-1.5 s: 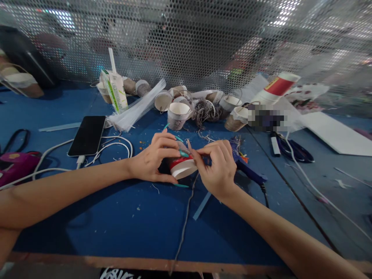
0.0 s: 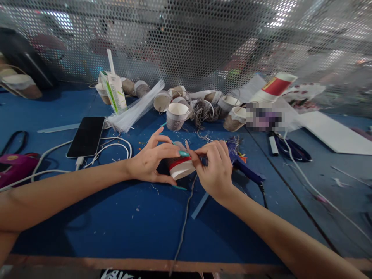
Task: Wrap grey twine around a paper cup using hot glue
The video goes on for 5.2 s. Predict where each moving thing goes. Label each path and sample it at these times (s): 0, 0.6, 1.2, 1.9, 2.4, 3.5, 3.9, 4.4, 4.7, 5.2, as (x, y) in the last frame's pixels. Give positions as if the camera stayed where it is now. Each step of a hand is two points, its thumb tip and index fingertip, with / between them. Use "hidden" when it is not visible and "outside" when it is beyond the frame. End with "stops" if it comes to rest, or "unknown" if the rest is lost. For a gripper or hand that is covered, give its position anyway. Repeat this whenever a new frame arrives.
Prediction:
twine-wrapped red and white paper cup: (180, 163) (180, 163) (180, 162) (180, 163) (179, 160) (180, 151) (180, 154) (175, 141) stops
blue hot glue gun: (238, 160) (238, 160) (238, 160) (238, 160) (238, 160) (238, 160) (238, 160) (233, 155) (229, 154) (228, 150)
length of grey twine: (187, 211) (187, 211) (187, 210) (186, 211) (186, 212) (187, 210) (187, 210) (187, 210) (182, 207) (174, 202)
left hand: (178, 187)/(181, 154) (178, 187)/(183, 154) (177, 185)/(181, 151) (178, 186)/(183, 160) (177, 186)/(179, 141) (170, 160)/(169, 139) (172, 163)/(181, 135) (174, 155)/(169, 125) unknown
right hand: (191, 148)/(196, 157) (192, 148)/(197, 160) (193, 149)/(197, 161) (193, 148)/(199, 161) (193, 148)/(198, 161) (191, 164)/(205, 128) (183, 164)/(196, 132) (235, 166)/(243, 157) (232, 164)/(235, 156) (225, 155)/(234, 152)

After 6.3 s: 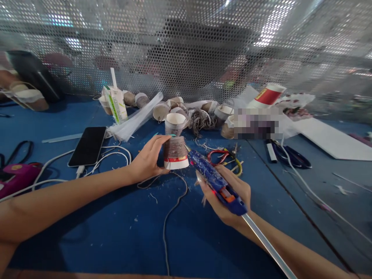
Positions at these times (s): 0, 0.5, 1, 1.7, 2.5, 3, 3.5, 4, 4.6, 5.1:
blue hot glue gun: (215, 181) (218, 187) (227, 208) (211, 197) (212, 199) (217, 193) (207, 199) (209, 200) stops
right hand: (201, 180)/(202, 179) (202, 185)/(206, 186) (209, 197)/(211, 200) (199, 194)/(204, 197) (199, 194)/(203, 199) (203, 189)/(210, 196) (197, 197)/(203, 201) (197, 196)/(207, 203) (199, 195)/(209, 204) (198, 196)/(209, 205)

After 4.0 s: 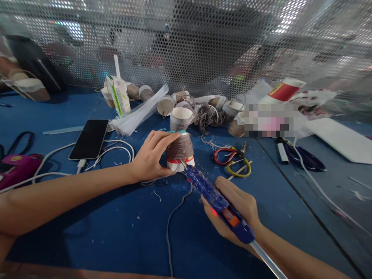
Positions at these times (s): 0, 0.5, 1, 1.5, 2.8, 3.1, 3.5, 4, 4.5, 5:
blue hot glue gun: (219, 203) (220, 205) (221, 206) (223, 206) (233, 198) (231, 196) (224, 163) (223, 171) stops
left hand: (180, 164)/(183, 133) (180, 164)/(182, 133) (180, 165)/(182, 133) (181, 164)/(180, 132) (177, 158)/(174, 127) (177, 160)/(173, 127) (176, 157)/(173, 125) (172, 155)/(179, 126) (182, 165)/(180, 128) (178, 162)/(180, 129)
right hand: (204, 196)/(216, 205) (206, 196)/(218, 207) (206, 197)/(218, 208) (208, 197)/(219, 208) (213, 190)/(222, 200) (213, 187)/(218, 195) (217, 169)/(227, 170) (223, 170)/(223, 173) (177, 176)/(172, 176) (203, 159)/(208, 152)

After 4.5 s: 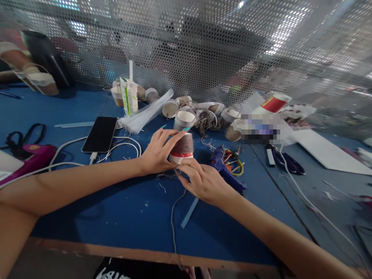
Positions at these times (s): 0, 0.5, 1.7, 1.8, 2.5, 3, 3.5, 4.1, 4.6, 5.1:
twine-wrapped red and white paper cup: (182, 147) (182, 148) (176, 134) (179, 136) (184, 145) (183, 146) (186, 145) (191, 152) (188, 153) (183, 144)
length of grey twine: (175, 203) (178, 199) (182, 200) stops
left hand: (186, 162)/(187, 130) (181, 159)/(186, 130) (174, 142)/(170, 118) (178, 149)/(176, 121) (181, 158)/(185, 130) (183, 159)/(187, 132) (181, 163)/(181, 128) (181, 172)/(187, 131) (185, 163)/(191, 133) (183, 154)/(185, 129)
right hand: (182, 171)/(178, 170) (204, 157)/(210, 150) (238, 153)/(240, 152) (229, 159)/(229, 151) (226, 158)/(223, 160) (203, 169)/(199, 174) (222, 157)/(219, 161) (193, 176)/(214, 137) (188, 167)/(206, 138) (190, 165)/(202, 145)

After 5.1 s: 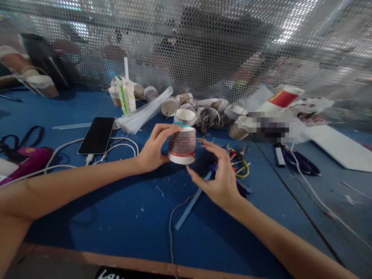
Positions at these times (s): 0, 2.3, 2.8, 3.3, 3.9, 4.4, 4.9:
blue hot glue gun: (237, 184) (237, 184) (220, 163) (240, 159) (230, 193) (222, 194) (220, 194)
left hand: (183, 155)/(183, 128) (182, 156)/(176, 133) (179, 163)/(180, 127) (181, 162)/(184, 133) (181, 162)/(183, 131) (181, 163)/(187, 135) (183, 164)/(189, 136)
right hand: (190, 167)/(202, 145) (228, 184)/(232, 176) (228, 172)/(226, 164) (234, 167)/(232, 159) (212, 188)/(217, 192) (211, 188)/(224, 200) (210, 188)/(223, 200)

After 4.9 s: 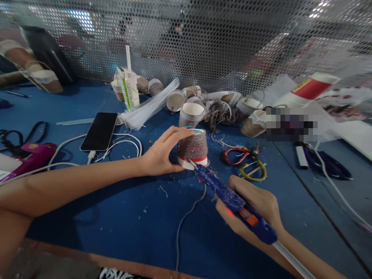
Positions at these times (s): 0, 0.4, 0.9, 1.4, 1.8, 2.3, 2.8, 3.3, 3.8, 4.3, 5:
twine-wrapped red and white paper cup: (192, 149) (193, 147) (191, 143) (192, 143) (191, 141) (192, 143) (191, 144) (192, 147) (192, 151) (191, 150) (194, 150)
blue hot glue gun: (234, 201) (238, 203) (246, 198) (249, 190) (240, 169) (238, 163) stops
left hand: (189, 164)/(196, 133) (187, 162)/(192, 131) (187, 159)/(189, 126) (187, 160)/(189, 126) (185, 157)/(189, 123) (185, 162)/(191, 122) (185, 165)/(191, 124) (186, 166)/(191, 125) (187, 166)/(198, 133) (185, 164)/(197, 132) (187, 167)/(192, 130)
right hand: (220, 191)/(236, 206) (222, 192)/(239, 207) (227, 189)/(244, 204) (234, 184)/(246, 199) (231, 173)/(244, 176) (243, 179)/(248, 157) (227, 192)/(224, 190) (260, 160)/(250, 165) (239, 181)/(224, 192) (255, 163)/(246, 169) (244, 179)/(236, 187)

